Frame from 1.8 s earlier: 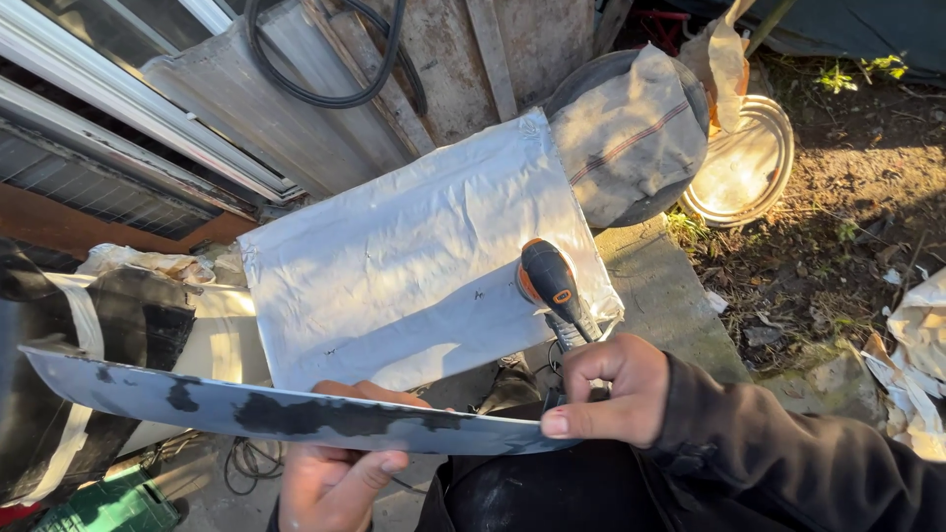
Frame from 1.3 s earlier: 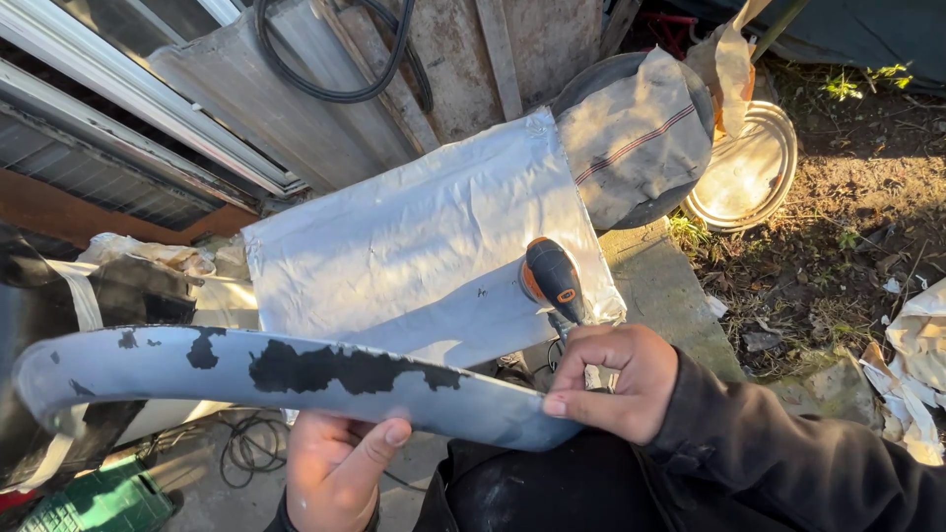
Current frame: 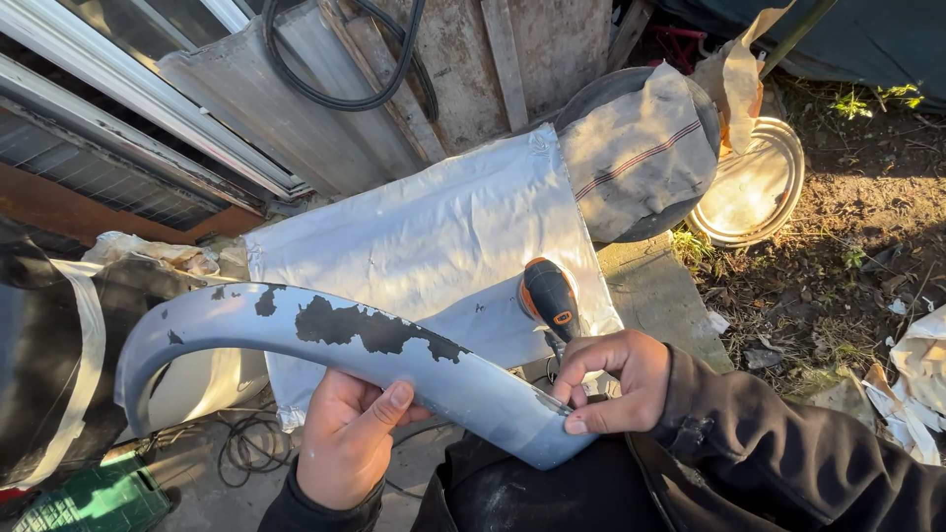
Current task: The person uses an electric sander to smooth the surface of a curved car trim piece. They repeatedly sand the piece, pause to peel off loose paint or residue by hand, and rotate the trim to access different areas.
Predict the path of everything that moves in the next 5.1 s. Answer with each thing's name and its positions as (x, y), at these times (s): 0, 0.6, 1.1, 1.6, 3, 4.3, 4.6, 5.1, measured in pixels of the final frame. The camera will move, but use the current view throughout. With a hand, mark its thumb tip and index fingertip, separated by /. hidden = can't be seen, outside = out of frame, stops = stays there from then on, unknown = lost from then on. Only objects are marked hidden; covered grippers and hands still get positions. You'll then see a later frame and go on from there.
curved gray car trim piece: (281, 322) (260, 328) (248, 328) (221, 361) (191, 400) stops
left hand: (398, 384)/(402, 359) (393, 382)/(395, 351) (375, 380)/(384, 352) (383, 404)/(382, 369) (390, 411)/(372, 367) (390, 409)/(374, 370) (389, 410)/(372, 370) (391, 411)/(380, 384)
right hand: (573, 428)/(566, 407) (547, 388)/(573, 387) (571, 414)/(561, 395) (553, 395)/(590, 389) (544, 391)/(549, 366) stops

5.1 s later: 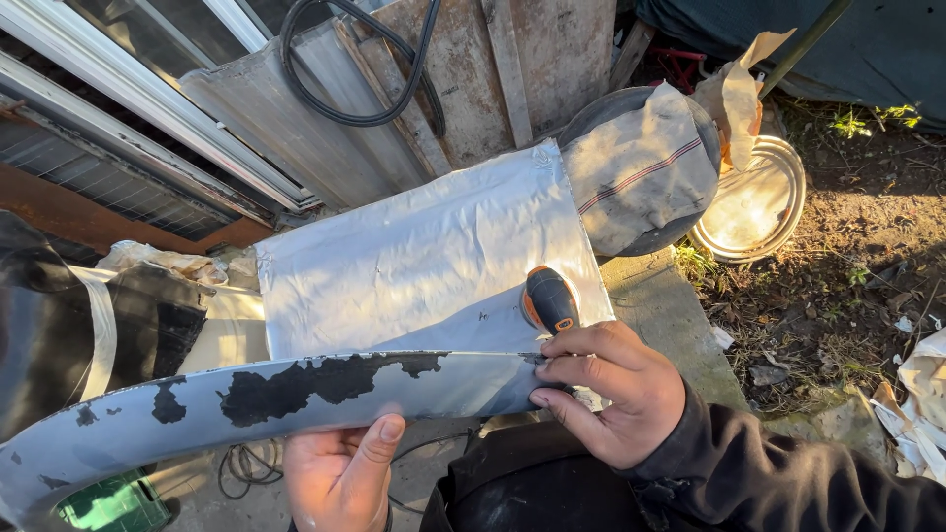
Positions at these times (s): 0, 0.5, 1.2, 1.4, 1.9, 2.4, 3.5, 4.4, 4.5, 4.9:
curved gray car trim piece: (200, 409) (194, 412) (195, 414) (193, 416) (196, 414) (197, 417) (198, 414) (215, 402) (225, 396) (190, 398)
left hand: (393, 420)/(383, 393) (390, 423)/(377, 384) (391, 423)/(378, 387) (389, 420)/(375, 382) (393, 421)/(378, 383) (393, 423)/(380, 384) (395, 422)/(379, 384) (393, 420)/(384, 378) (402, 422)/(393, 384) (357, 427)/(354, 386)
right hand: (544, 399)/(546, 374) (537, 399)/(541, 372) (536, 401)/(537, 374) (536, 401)/(537, 374) (537, 398)/(538, 372) (538, 400)/(540, 374) (540, 400)/(541, 374) (552, 367)/(557, 379) (544, 377)/(560, 387) (631, 316)/(618, 313)

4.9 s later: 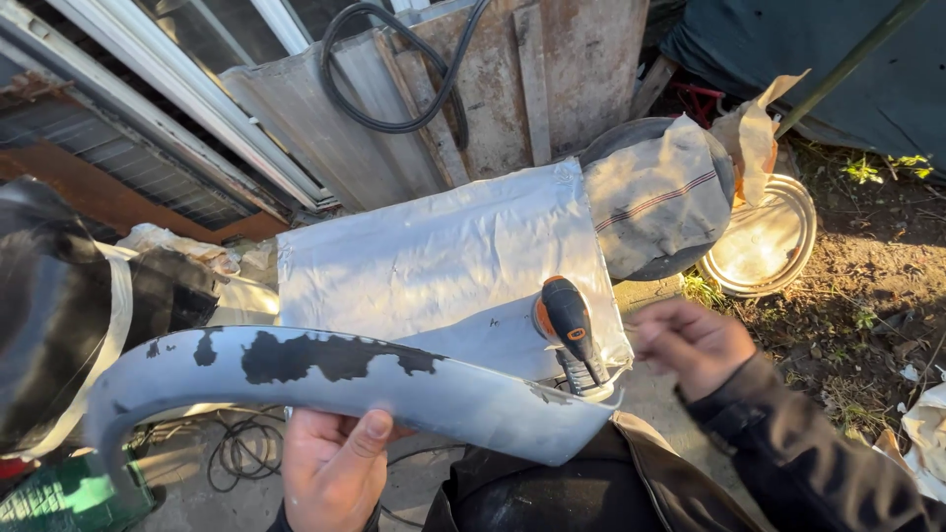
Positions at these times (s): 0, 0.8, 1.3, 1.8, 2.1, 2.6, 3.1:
curved gray car trim piece: (226, 365) (252, 356) (238, 355) (231, 328) (217, 330) (191, 327) (181, 349)
left hand: (379, 410)/(377, 371) (392, 423)/(394, 384) (421, 425)/(428, 397) (460, 432)/(464, 411) (445, 427)/(444, 411) (430, 406)/(422, 372) (424, 398)/(419, 369)
right hand: (646, 330)/(633, 326) (578, 448)/(572, 446) (672, 349)/(675, 379) (562, 410)/(562, 405) (599, 385)/(630, 397) (681, 435)/(706, 436) (712, 423)/(738, 421)

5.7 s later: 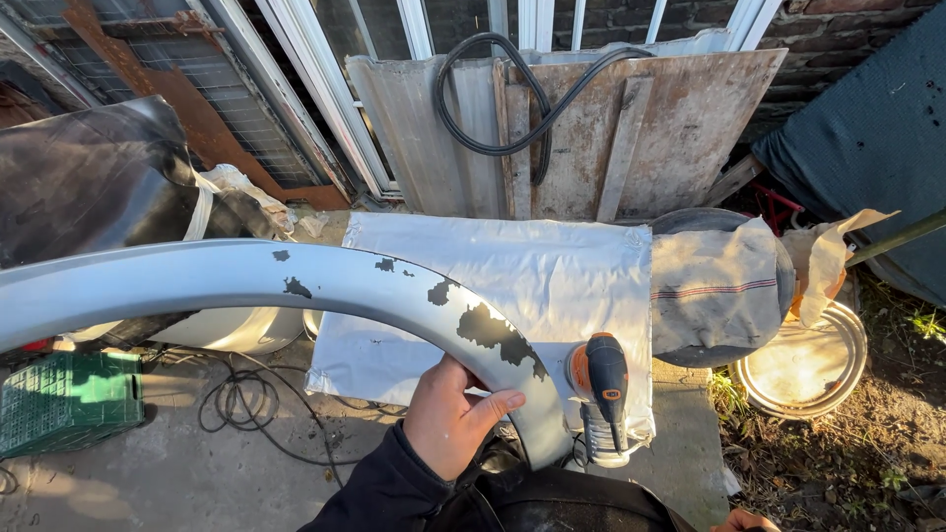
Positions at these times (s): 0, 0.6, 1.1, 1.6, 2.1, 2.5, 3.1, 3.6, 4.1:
curved gray car trim piece: (328, 279) (313, 286) (295, 293) (292, 300) (292, 314) (312, 314) (358, 317) (396, 307) (424, 330)
left hand: (519, 394)/(507, 361) (514, 390)/(503, 358) (510, 385)/(502, 361) (507, 386)/(503, 364) (503, 386)/(503, 378) (509, 390)/(510, 382) (504, 378)/(506, 370) (500, 364)/(493, 348) (393, 337)/(399, 312)
right hand: (712, 520)/(734, 529) (710, 521)/(735, 531) (709, 518)/outside (712, 518)/(734, 531) (713, 517)/(735, 531) (711, 517)/(735, 531) (659, 408)/(676, 410) (534, 384)/(530, 322) (530, 369)/(533, 329)

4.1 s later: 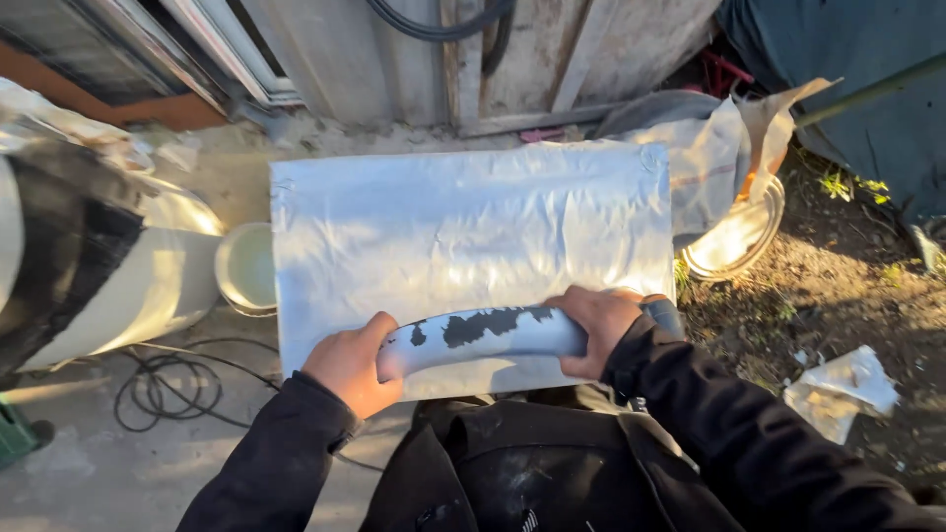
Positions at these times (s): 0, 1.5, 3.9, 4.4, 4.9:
curved gray car trim piece: (429, 343) (509, 339) (412, 382) (418, 403) (374, 418)
orange and black electric sander: (664, 318) (630, 316) (665, 294) stops
left hand: (393, 364)/(392, 329) (494, 370)/(485, 339) unknown
right hand: (565, 366)/(553, 311) (640, 348)/(679, 291) (647, 340)/(638, 304) (649, 371)/(644, 321) (672, 350)/(646, 318)

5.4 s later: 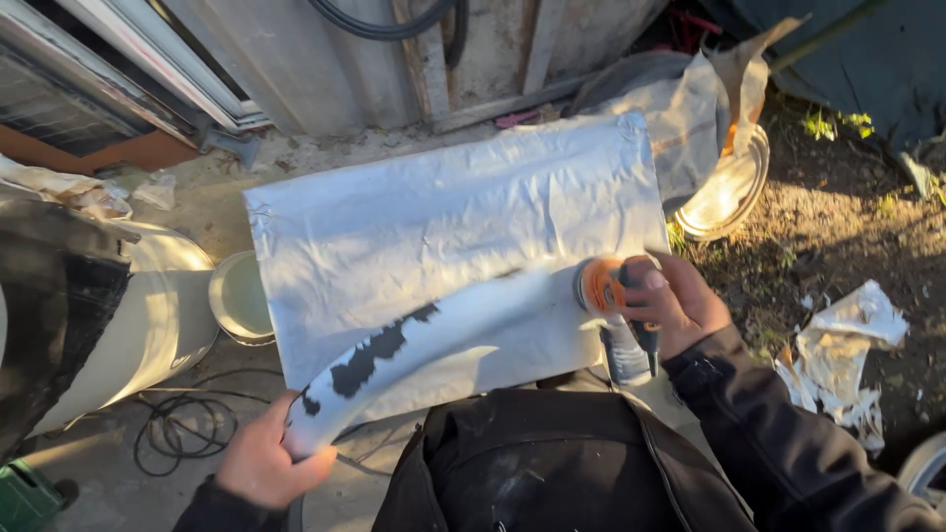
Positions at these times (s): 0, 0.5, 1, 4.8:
curved gray car trim piece: (340, 393) (360, 346) (371, 331) (395, 270)
left hand: (330, 449)/(319, 394) (366, 386)/(355, 350) (387, 365)/(364, 322) (396, 337)/(363, 304)
right hand: (655, 275)/(646, 249) (617, 341)/(673, 284) (671, 331)/(695, 303) (724, 370)/(714, 368)

